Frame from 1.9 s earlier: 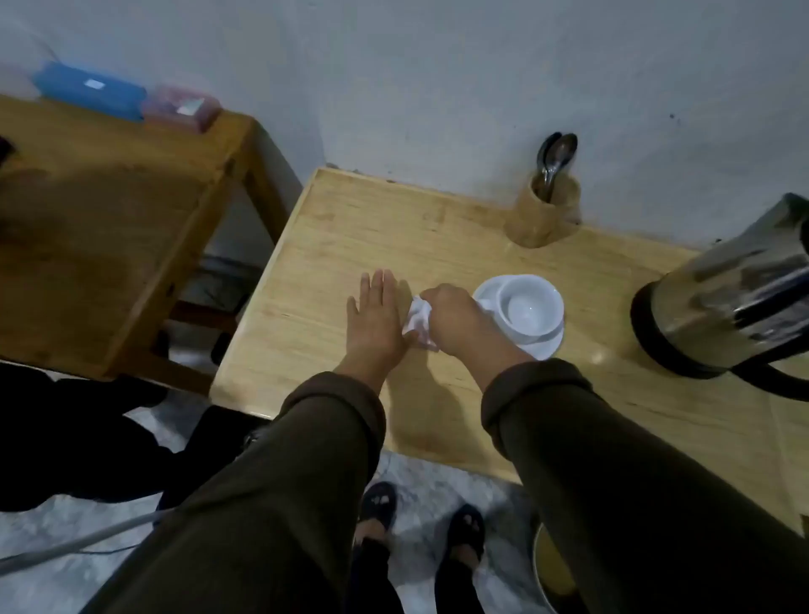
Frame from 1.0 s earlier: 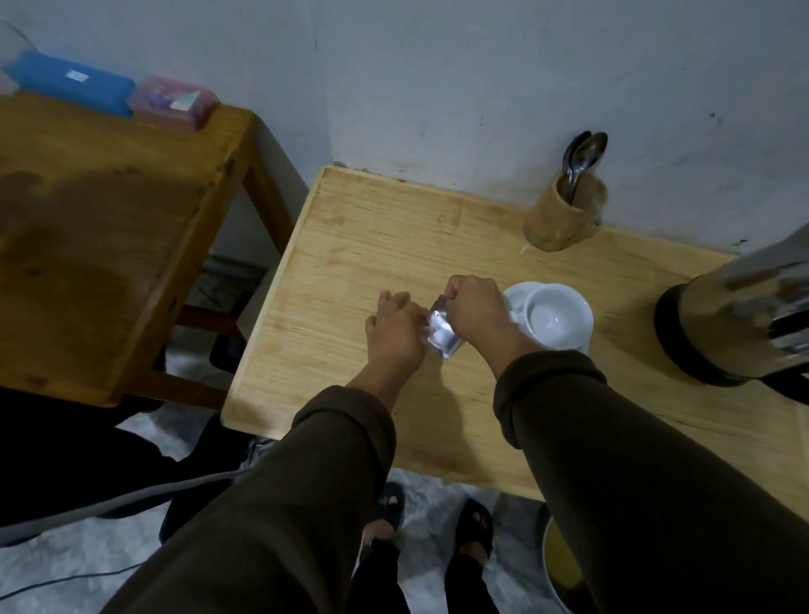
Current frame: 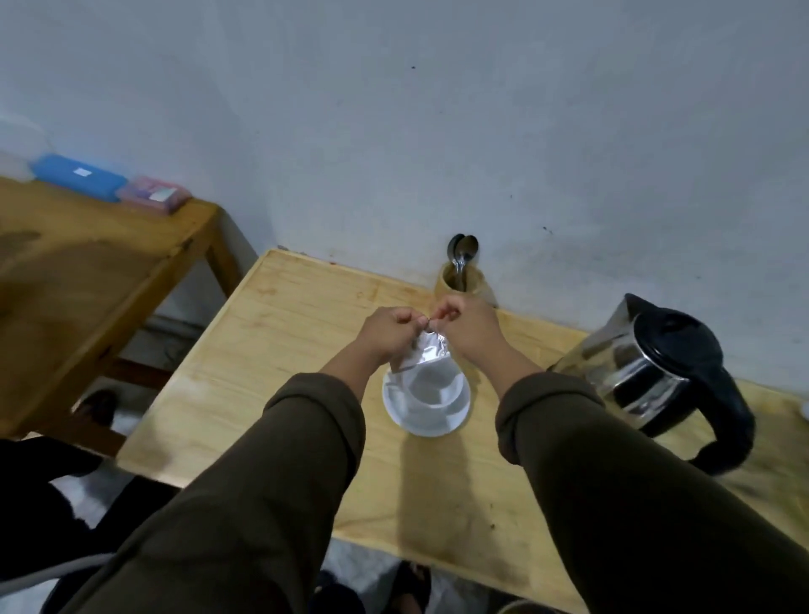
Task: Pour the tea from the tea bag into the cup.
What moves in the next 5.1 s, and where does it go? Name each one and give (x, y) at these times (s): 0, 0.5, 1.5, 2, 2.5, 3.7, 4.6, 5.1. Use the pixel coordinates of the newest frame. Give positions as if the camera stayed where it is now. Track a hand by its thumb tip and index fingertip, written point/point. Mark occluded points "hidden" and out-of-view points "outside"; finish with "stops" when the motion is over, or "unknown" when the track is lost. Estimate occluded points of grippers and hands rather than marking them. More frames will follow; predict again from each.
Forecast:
small silver tea sachet: (422, 349) (406, 336) (406, 336) (420, 371) (430, 375) (434, 369) (437, 364) (439, 362)
left hand: (422, 319)/(429, 327) (408, 306)/(418, 315) (413, 310)/(418, 334) (413, 357)/(407, 362) (428, 359)/(414, 362) (419, 359)/(424, 356) (422, 354)/(426, 357) (427, 356)/(428, 356)
right hand: (431, 327)/(431, 321) (422, 316)/(419, 318) (433, 336)/(435, 334) (446, 371)/(437, 365) (443, 386)/(444, 383) (446, 370)/(448, 375) (448, 369)/(453, 371) (450, 368)/(457, 372)

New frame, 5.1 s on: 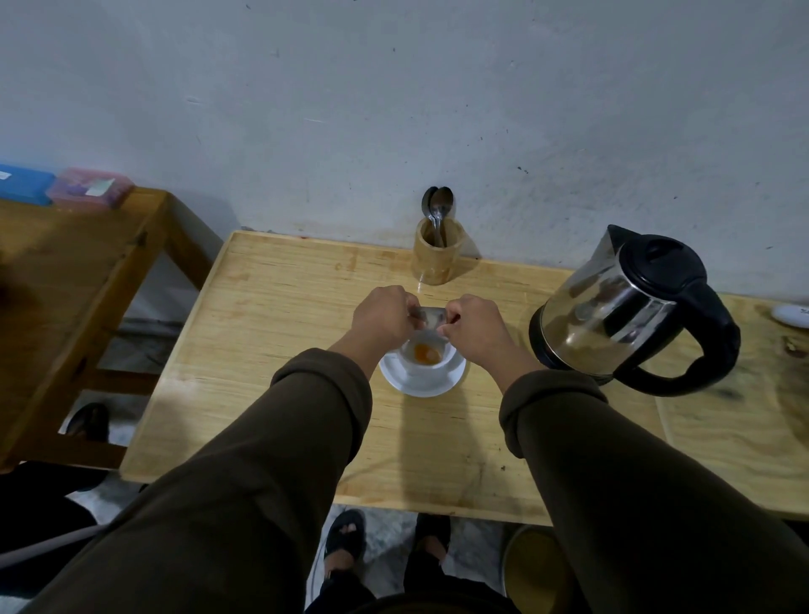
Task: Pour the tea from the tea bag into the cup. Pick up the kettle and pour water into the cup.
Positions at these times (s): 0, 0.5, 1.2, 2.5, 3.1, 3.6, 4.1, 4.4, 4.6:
small silver tea sachet: (431, 324) (431, 332) (416, 340) (329, 361) (339, 371) stops
left hand: (418, 320)/(419, 319) (398, 323)/(416, 315) (374, 332)/(394, 326) (315, 375)/(317, 367) (386, 301)/(384, 296) (460, 369)/(403, 318) (465, 389)/(394, 349) (442, 390)/(394, 353) (445, 390)/(397, 352)
right hand: (442, 327)/(450, 331) (458, 317)/(462, 329) (434, 355)/(440, 350) (344, 379)/(345, 386) (415, 287)/(408, 285) (638, 286)/(637, 265) (681, 330)/(725, 291) (693, 339)/(695, 329) (690, 344)/(695, 334)

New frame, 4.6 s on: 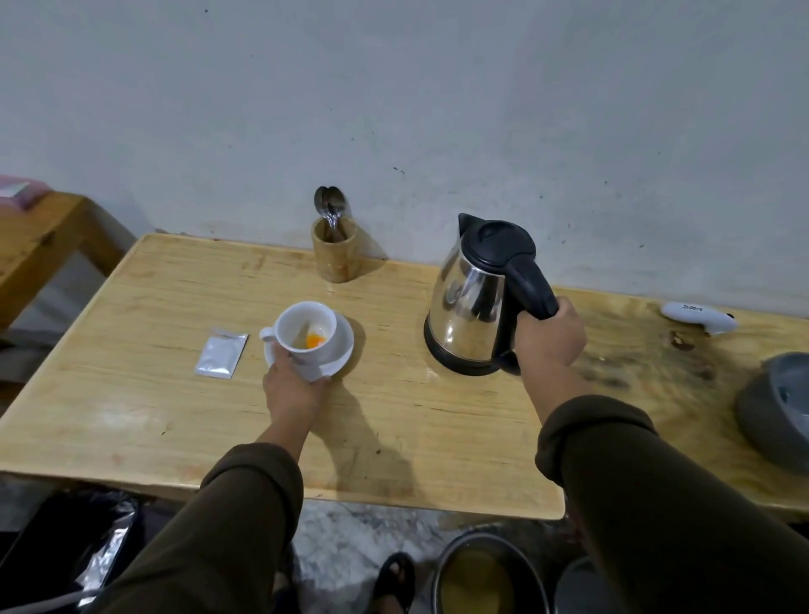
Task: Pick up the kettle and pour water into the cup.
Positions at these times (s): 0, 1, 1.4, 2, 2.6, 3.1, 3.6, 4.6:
steel kettle with black handle: (479, 297) (412, 307) (404, 308) (402, 311) (401, 310) (408, 309) stops
left hand: (326, 376)/(281, 339) (312, 352)/(289, 344) stops
right hand: (529, 317)/(531, 307) (452, 267)/(446, 259) (427, 251)/(418, 245) (400, 253)/(394, 241) (393, 252)/(388, 235) (397, 248)/(392, 236) (403, 246)/(397, 235) (398, 243)/(394, 228)

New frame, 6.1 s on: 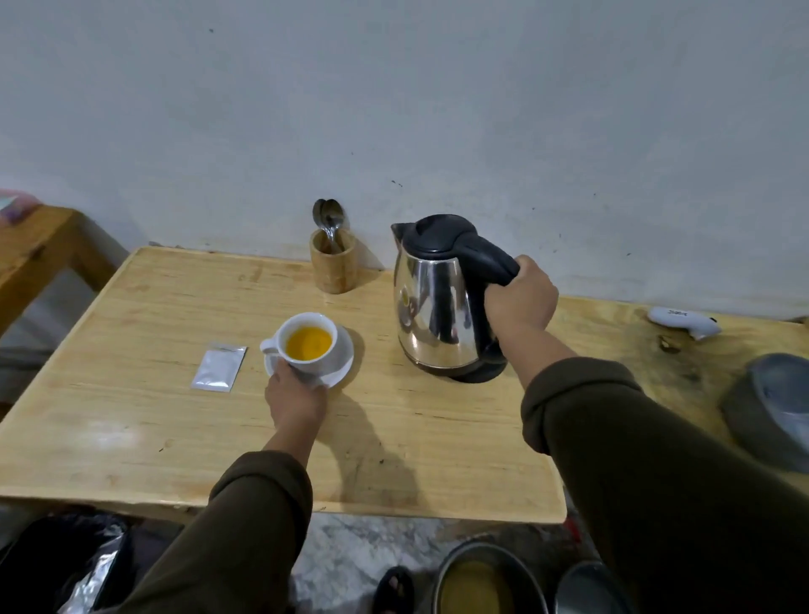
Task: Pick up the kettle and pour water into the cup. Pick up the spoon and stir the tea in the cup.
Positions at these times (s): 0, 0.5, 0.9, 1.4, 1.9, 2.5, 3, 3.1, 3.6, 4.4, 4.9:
steel kettle with black handle: (442, 300) (472, 300) (471, 304) (471, 298) (471, 300) (533, 298) stops
left hand: (322, 383)/(293, 363) (324, 384)/(285, 359) (324, 386)/(283, 358) (325, 385)/(285, 358) (324, 385)/(286, 360) (300, 378)/(289, 370) (281, 375)/(270, 353) (274, 373)/(259, 347) (310, 383)/(280, 332) (307, 386)/(266, 334) (307, 386)/(272, 330)
right hand: (501, 286)/(502, 272) (537, 318)/(539, 304) (532, 326)/(535, 311) (542, 312)/(540, 301) (541, 320)/(543, 311) (501, 336)/(563, 350) (389, 338)/(408, 326) (371, 341)/(383, 327) (348, 316)/(351, 315) (330, 234)/(342, 242) (336, 227)/(338, 232)

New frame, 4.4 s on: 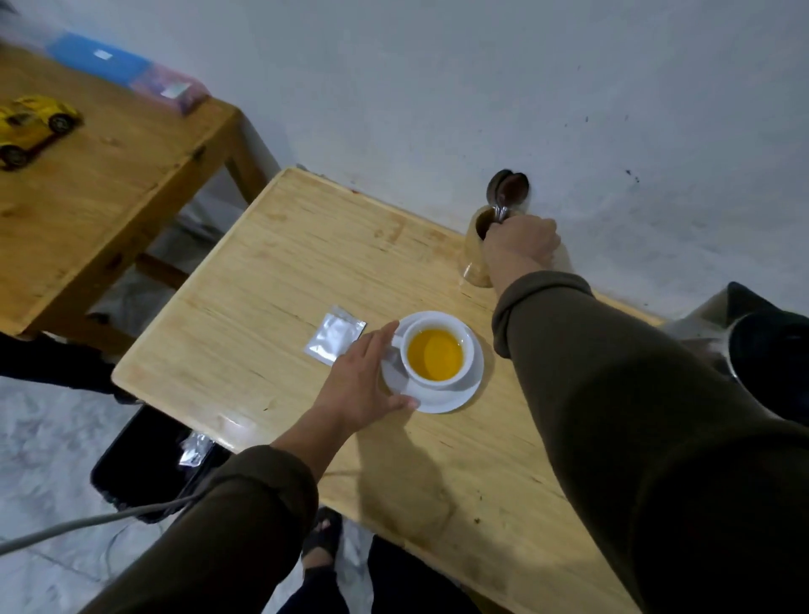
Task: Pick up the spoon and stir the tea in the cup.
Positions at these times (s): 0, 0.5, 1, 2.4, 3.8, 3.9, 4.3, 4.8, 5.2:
metal spoon: (504, 211) (506, 209) (544, 157) (456, 355) (451, 346) (446, 345) (448, 355) (434, 351) (450, 343)
left hand: (419, 403)/(392, 322) (420, 404)/(399, 321) (420, 406)/(399, 319) (395, 394)/(399, 318) stops
right hand: (502, 219)/(511, 229) (514, 212)/(511, 216) (547, 172)/(542, 175) (458, 342)/(431, 364) (454, 334)/(447, 336) (448, 333)/(441, 336) (453, 333)/(454, 343) (441, 334)/(437, 345) (451, 330)/(446, 336)

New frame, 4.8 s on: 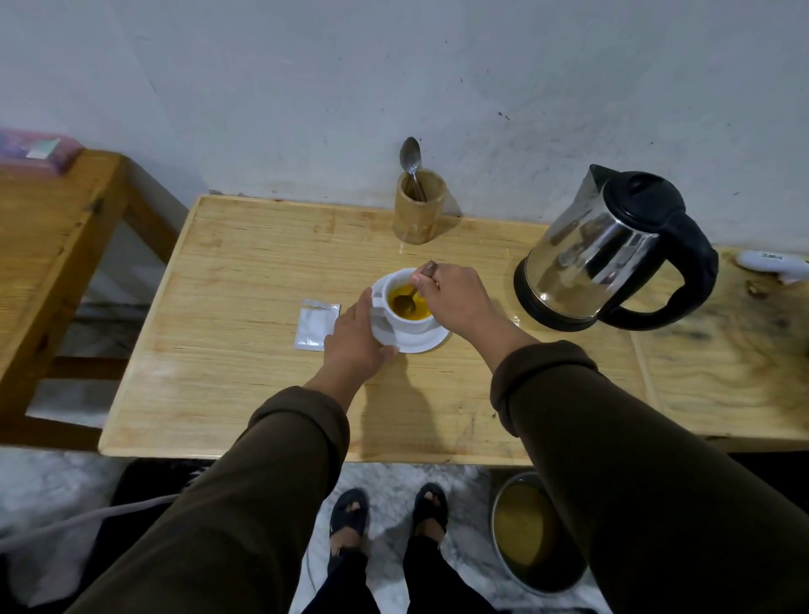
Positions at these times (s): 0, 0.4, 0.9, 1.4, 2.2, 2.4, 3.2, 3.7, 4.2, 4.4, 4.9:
metal spoon: (416, 289) (425, 278) (430, 282) (425, 290) (422, 281) (411, 288) (425, 287) (420, 292) (406, 293) (408, 301) (447, 277)
right hand: (417, 272)/(414, 286) (423, 267)/(419, 277) (428, 265)/(430, 277) (424, 270)/(423, 282) (423, 269)/(420, 280) (413, 276)/(411, 289) (423, 268)/(423, 280) (417, 274)/(419, 286) (409, 286)/(403, 292) (408, 288)/(409, 298) (448, 268)/(442, 272)

